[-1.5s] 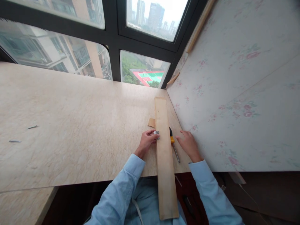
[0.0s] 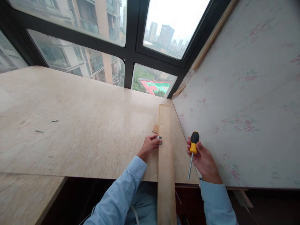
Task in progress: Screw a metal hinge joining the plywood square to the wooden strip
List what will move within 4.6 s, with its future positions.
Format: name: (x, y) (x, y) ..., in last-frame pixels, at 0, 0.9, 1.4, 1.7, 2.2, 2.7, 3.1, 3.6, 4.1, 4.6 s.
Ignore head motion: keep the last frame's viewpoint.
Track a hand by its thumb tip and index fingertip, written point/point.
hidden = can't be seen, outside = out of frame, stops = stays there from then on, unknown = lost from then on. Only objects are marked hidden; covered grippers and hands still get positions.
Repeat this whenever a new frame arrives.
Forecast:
yellow and black screwdriver: (194, 148) hidden hidden hidden hidden hidden hidden hidden (160, 121) (167, 121)
right hand: (198, 143)/(191, 139) (181, 144)/(188, 134) (179, 143)/(186, 133) (179, 143)/(186, 134) (173, 146)/(181, 135) (171, 152)/(174, 142) (172, 146)/(179, 138) (171, 141)/(176, 131) (176, 138)/(185, 125) (177, 138)/(187, 123)

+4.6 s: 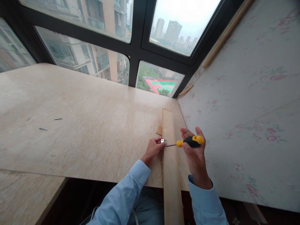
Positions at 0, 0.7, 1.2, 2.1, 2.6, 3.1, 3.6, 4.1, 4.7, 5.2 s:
yellow and black screwdriver: (188, 142) (191, 142) (189, 145) (191, 147) (192, 151) (186, 150) (189, 153) (190, 151) stops
right hand: (184, 144)/(196, 128) (183, 142)/(199, 130) (182, 146)/(195, 138) (187, 144)/(198, 137) (188, 149)/(192, 141) (184, 153)/(188, 142) (186, 155)/(188, 143) (190, 151)/(197, 137) (191, 153)/(201, 134) (191, 151)/(201, 135)

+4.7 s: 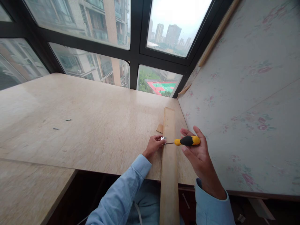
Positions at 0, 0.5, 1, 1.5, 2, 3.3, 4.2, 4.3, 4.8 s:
right hand: (184, 143)/(194, 127) (184, 142)/(194, 127) (187, 136)/(197, 126) (181, 136)/(193, 134) (181, 142)/(188, 132) (179, 140)/(190, 133) (182, 143)/(195, 129) (182, 144)/(191, 131) (185, 146)/(195, 130)

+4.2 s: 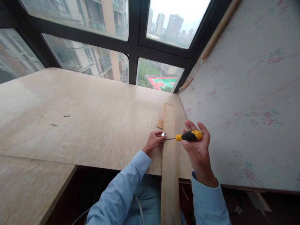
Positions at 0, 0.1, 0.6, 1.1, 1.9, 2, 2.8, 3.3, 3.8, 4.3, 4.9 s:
right hand: (183, 139)/(197, 124) (183, 140)/(193, 126) (187, 142)/(197, 125) (187, 139)/(197, 123) (184, 135)/(193, 128) (182, 132)/(194, 129) (183, 133)/(193, 127) (179, 133)/(190, 129) (179, 136)/(189, 130) (181, 136)/(188, 127) (182, 135)/(191, 125)

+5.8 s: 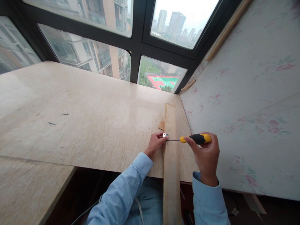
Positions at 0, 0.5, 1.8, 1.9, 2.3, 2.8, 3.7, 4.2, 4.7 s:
yellow and black screwdriver: (193, 139) (203, 146) (185, 138) (185, 138) (186, 139) (186, 141) stops
right hand: (185, 137)/(199, 135) (200, 135)/(205, 134) (181, 134)/(184, 135) (181, 135)/(184, 134) (182, 136)/(186, 134) (185, 142)/(188, 139) (161, 147)/(175, 136) (167, 145)/(178, 135) unknown

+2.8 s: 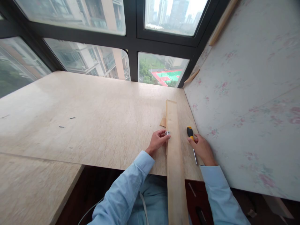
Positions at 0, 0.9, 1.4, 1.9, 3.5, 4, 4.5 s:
long wooden strip: (175, 154) (174, 156) (178, 157) hidden (180, 158) stops
small metal hinge: (167, 133) (168, 134) (170, 134) (173, 135) stops
right hand: (190, 138)/(193, 135) (163, 144)/(178, 132) (169, 143)/(180, 131) unknown

